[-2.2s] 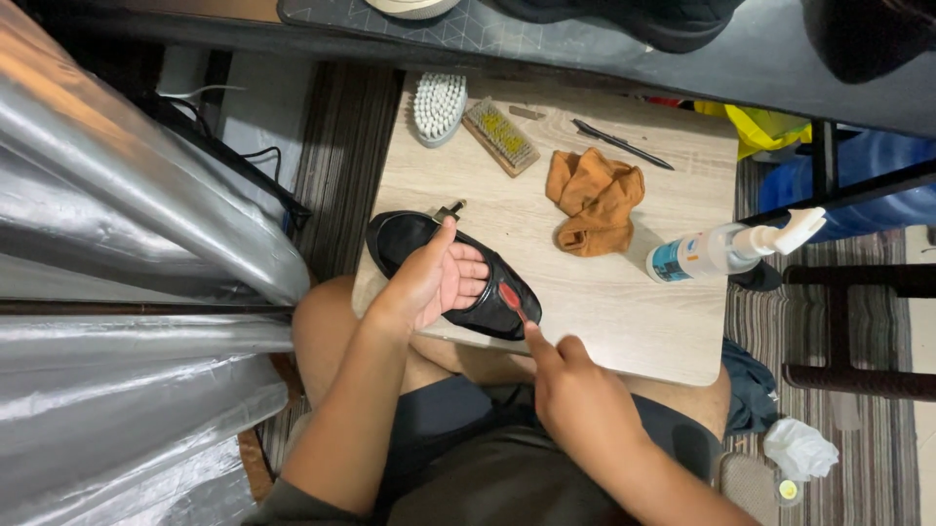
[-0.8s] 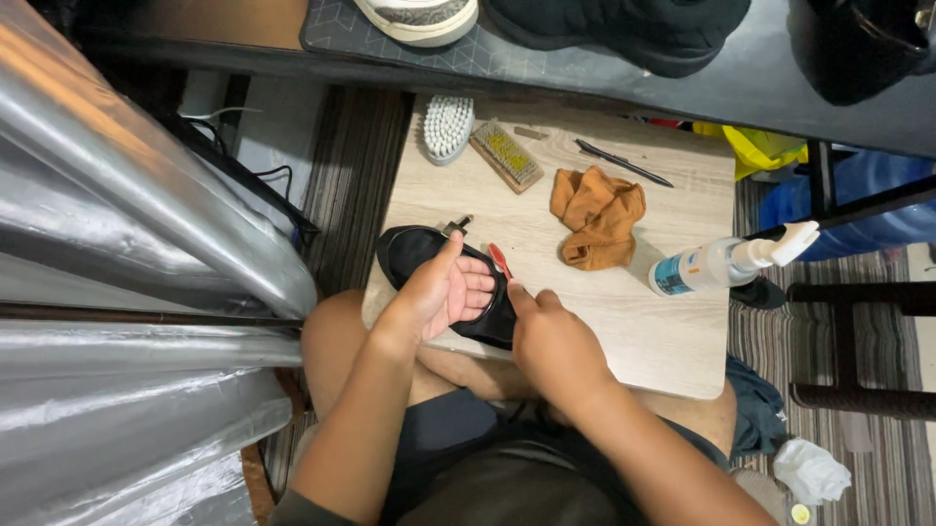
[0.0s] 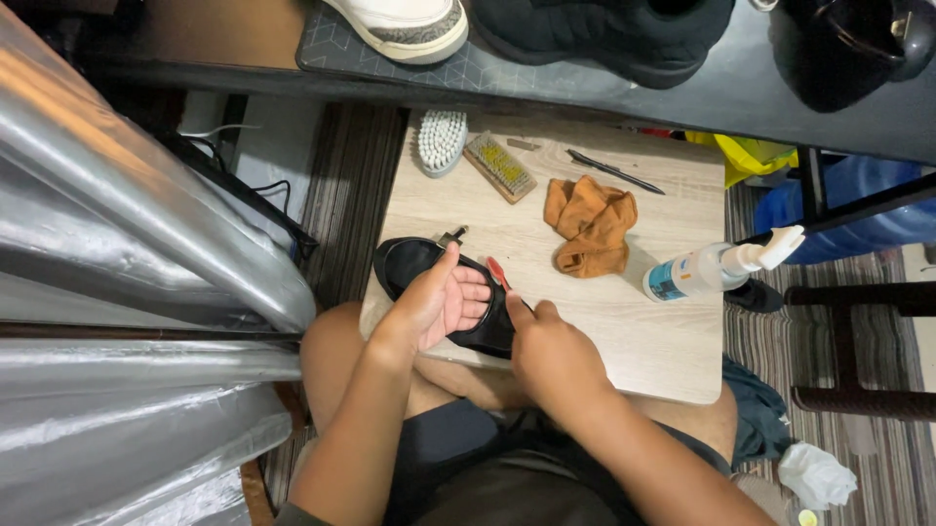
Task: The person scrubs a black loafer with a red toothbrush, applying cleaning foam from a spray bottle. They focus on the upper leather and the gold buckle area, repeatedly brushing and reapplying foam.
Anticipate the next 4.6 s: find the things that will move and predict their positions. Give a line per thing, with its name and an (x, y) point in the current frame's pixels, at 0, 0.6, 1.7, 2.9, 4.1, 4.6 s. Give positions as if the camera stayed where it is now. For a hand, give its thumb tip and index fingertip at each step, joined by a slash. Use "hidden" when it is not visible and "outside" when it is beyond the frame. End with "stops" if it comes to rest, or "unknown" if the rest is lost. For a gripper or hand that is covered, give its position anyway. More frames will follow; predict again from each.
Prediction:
red toothbrush: (505, 285) (533, 350) (526, 343) (509, 308) (518, 332) (527, 323)
right hand: (526, 335)/(514, 294) (561, 417)/(543, 363) (557, 407)/(539, 359) (536, 367)/(520, 322) (532, 401)/(529, 350) (544, 387)/(536, 336)

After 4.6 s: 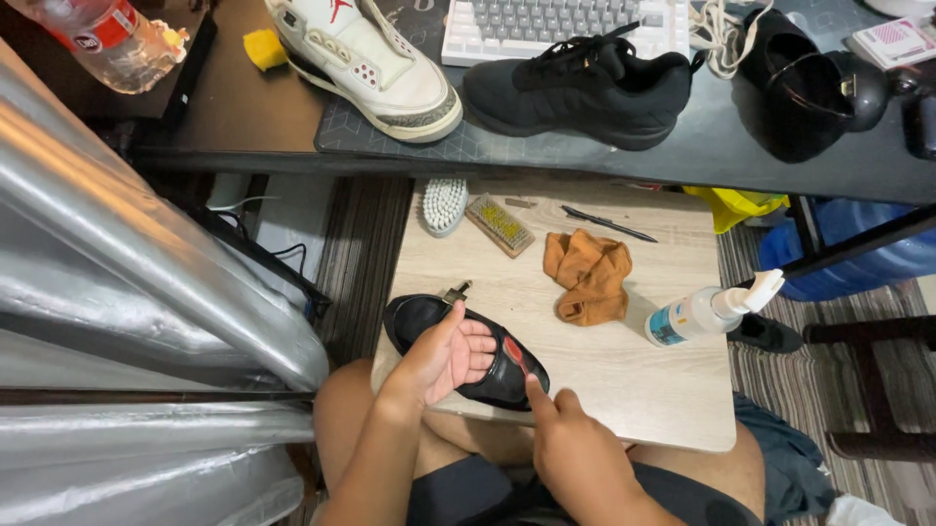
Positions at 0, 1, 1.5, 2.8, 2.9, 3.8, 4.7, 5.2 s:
black loafer with gold buckle: (468, 351) (464, 350) (457, 345) (457, 342) (457, 341) (459, 340) (455, 329) (455, 326)
red toothbrush: (524, 367) (531, 392) (502, 334) (531, 394) (528, 385) (529, 374) (521, 340) (491, 324)
left hand: (457, 302)/(492, 331) (454, 303)/(492, 332) (451, 300)/(484, 326) (450, 296)/(486, 325) (449, 296)/(487, 324) (452, 296)/(484, 321) (468, 344)/(472, 322) (457, 325)/(470, 332)
right hand: (544, 430)/(533, 380) (555, 456)/(543, 406) (523, 385)/(511, 346) (555, 457)/(544, 409) (550, 446)/(540, 398) (551, 432)/(540, 391) (564, 382)/(537, 355) (510, 400)/(508, 340)

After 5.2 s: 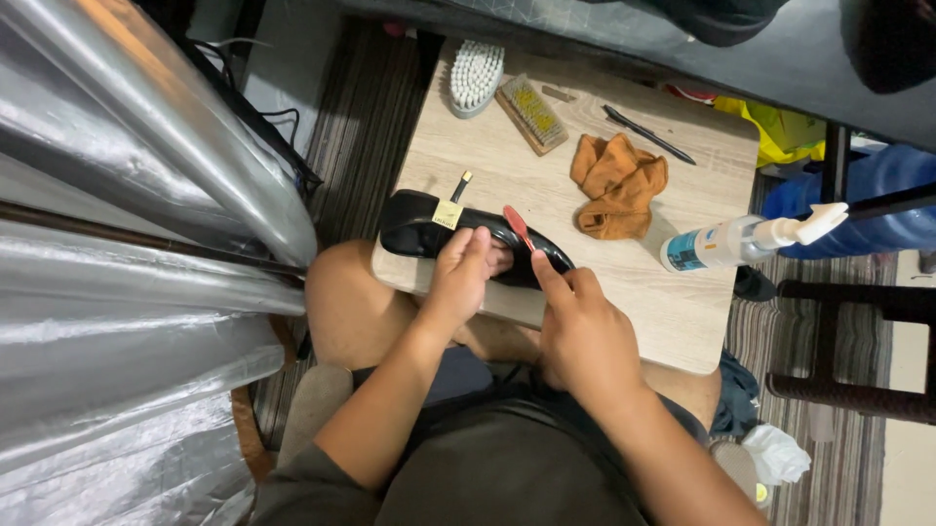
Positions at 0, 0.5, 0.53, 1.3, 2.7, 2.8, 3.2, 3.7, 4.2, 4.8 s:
red toothbrush: (526, 238) (560, 288) (558, 285) (526, 262) (541, 287) (548, 297) (509, 227) (554, 295) (511, 229) (560, 304)
left hand: (479, 233)/(491, 243) (492, 217)/(505, 227) (492, 216)/(506, 226) (482, 217)/(493, 225) (480, 221)/(492, 225) stops
right hand: (533, 320)/(543, 258) (587, 355)/(571, 305) (583, 348)/(567, 298) (548, 318)/(534, 279) (569, 353)/(553, 304) (572, 363)/(559, 317) (530, 280)/(518, 239) (567, 361)/(564, 311) (532, 288)/(521, 243) (582, 374)/(571, 324)

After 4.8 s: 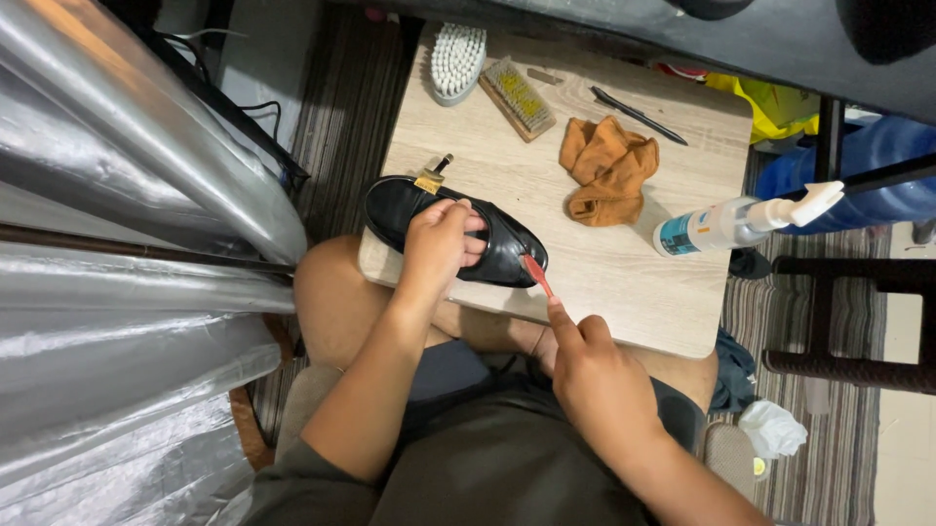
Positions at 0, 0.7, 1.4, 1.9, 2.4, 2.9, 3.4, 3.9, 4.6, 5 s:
red toothbrush: (544, 283) (503, 224) (499, 215) (530, 270) (502, 224) (527, 281) (511, 232) (535, 274) (504, 221) (540, 272)
right hand: (568, 353)/(556, 304) (526, 286)/(512, 239) (522, 276)/(508, 228) (551, 339)/(542, 291) (523, 285)/(512, 237) (553, 345)/(539, 301) (534, 294)/(522, 249) (564, 339)/(548, 294) (528, 281)/(515, 237) (565, 336)/(552, 293)

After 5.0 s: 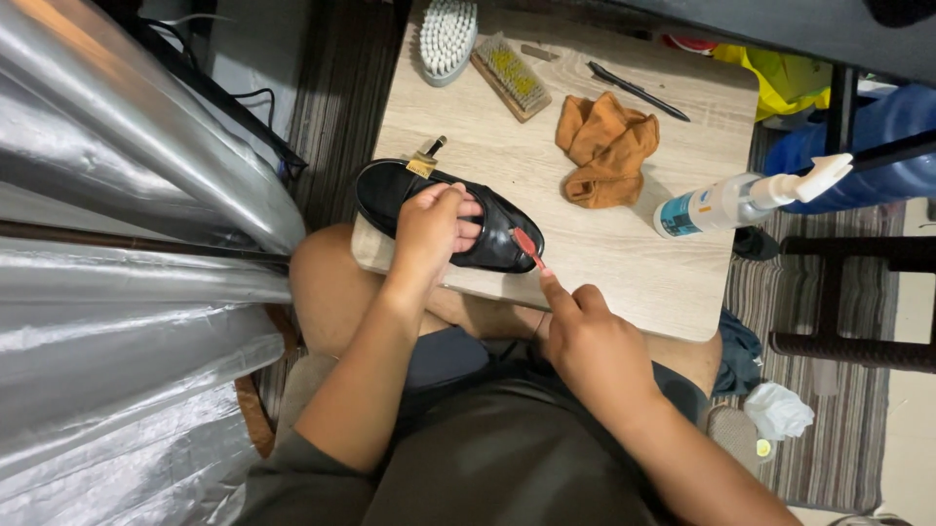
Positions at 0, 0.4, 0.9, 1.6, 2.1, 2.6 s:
red toothbrush: (537, 257) (486, 191) (522, 250) (487, 188) (515, 238) (490, 198)
right hand: (562, 322)/(549, 278) (509, 246)/(495, 200) (544, 313)/(534, 267) (508, 240)/(496, 200) (539, 297)/(525, 256) (516, 255)/(502, 213)

